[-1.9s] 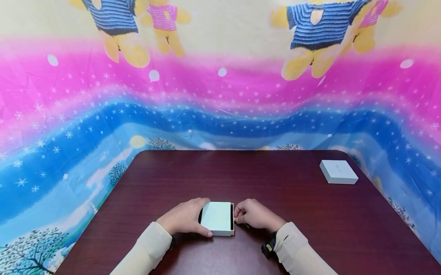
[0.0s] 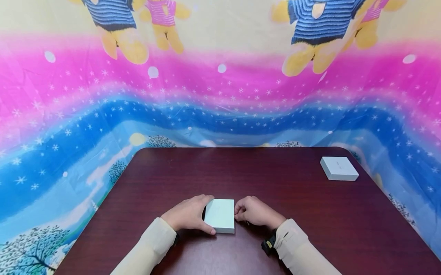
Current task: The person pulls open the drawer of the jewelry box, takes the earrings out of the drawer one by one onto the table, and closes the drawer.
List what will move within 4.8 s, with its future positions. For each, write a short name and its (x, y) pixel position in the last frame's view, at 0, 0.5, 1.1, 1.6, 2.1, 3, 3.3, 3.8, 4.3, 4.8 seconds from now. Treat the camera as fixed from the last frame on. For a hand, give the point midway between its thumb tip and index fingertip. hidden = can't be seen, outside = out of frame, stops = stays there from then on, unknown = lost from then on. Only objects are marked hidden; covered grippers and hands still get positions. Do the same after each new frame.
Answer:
left hand: (217, 215) (218, 215) (218, 213) (220, 208) (225, 202) (246, 196) (253, 193) (267, 186) (282, 181) (297, 178)
right hand: (239, 219) (238, 218) (239, 218) (247, 215) (259, 215) (286, 210) (294, 209) (308, 205) (322, 196) (332, 190)

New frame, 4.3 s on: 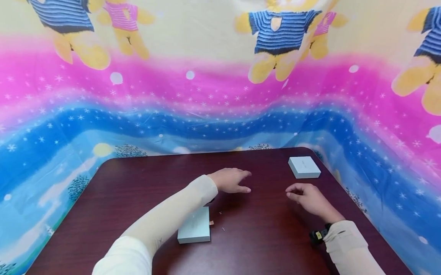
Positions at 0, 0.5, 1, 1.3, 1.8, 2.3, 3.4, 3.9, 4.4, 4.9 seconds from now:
left hand: (253, 183) (267, 178) (277, 175) (279, 171) (281, 167) (283, 164) (292, 163) (294, 161) (293, 163) (291, 167)
right hand: (290, 194) (298, 187) (304, 181) (307, 179) (314, 170) (316, 167) (313, 170) (313, 171) (312, 172) (309, 175)

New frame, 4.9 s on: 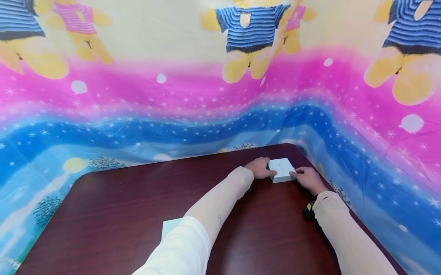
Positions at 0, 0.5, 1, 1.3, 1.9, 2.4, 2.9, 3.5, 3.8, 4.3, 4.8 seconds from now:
pale mint jewelry box with drawer: (282, 170) (279, 173) (276, 176) (274, 177) (269, 182) (266, 185) (262, 188) (259, 192) (258, 194) (256, 195) (254, 198)
left hand: (276, 165) (273, 169) (270, 171) (268, 172) (264, 177) (260, 181) (257, 185) (254, 188) (253, 190) (251, 192) (249, 195)
right hand: (294, 172) (290, 176) (287, 179) (285, 181) (281, 185) (277, 189) (274, 193) (271, 197) (270, 198) (268, 200) (266, 204)

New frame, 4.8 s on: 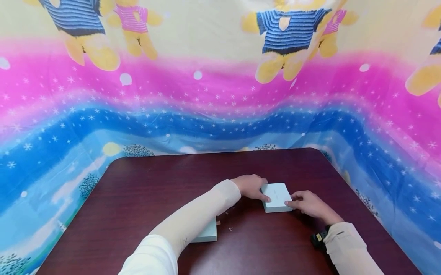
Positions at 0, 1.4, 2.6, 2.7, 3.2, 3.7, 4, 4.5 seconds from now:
pale mint jewelry box with drawer: (277, 197) (270, 206) (266, 212) (265, 212) (261, 213) stops
left hand: (272, 194) (265, 203) (260, 211) (259, 211) (255, 212) (253, 214) (254, 214) (259, 211)
right hand: (289, 205) (283, 213) (279, 220) (279, 220) (275, 223) (273, 224) (274, 225) (278, 212)

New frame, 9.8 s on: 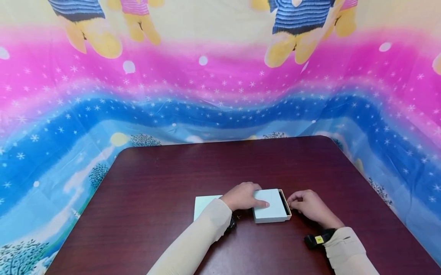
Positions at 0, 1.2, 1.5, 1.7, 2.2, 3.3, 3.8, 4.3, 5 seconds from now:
right hand: (291, 204) (296, 204) (297, 204) (298, 204) (299, 203) (301, 203) (303, 203) stops

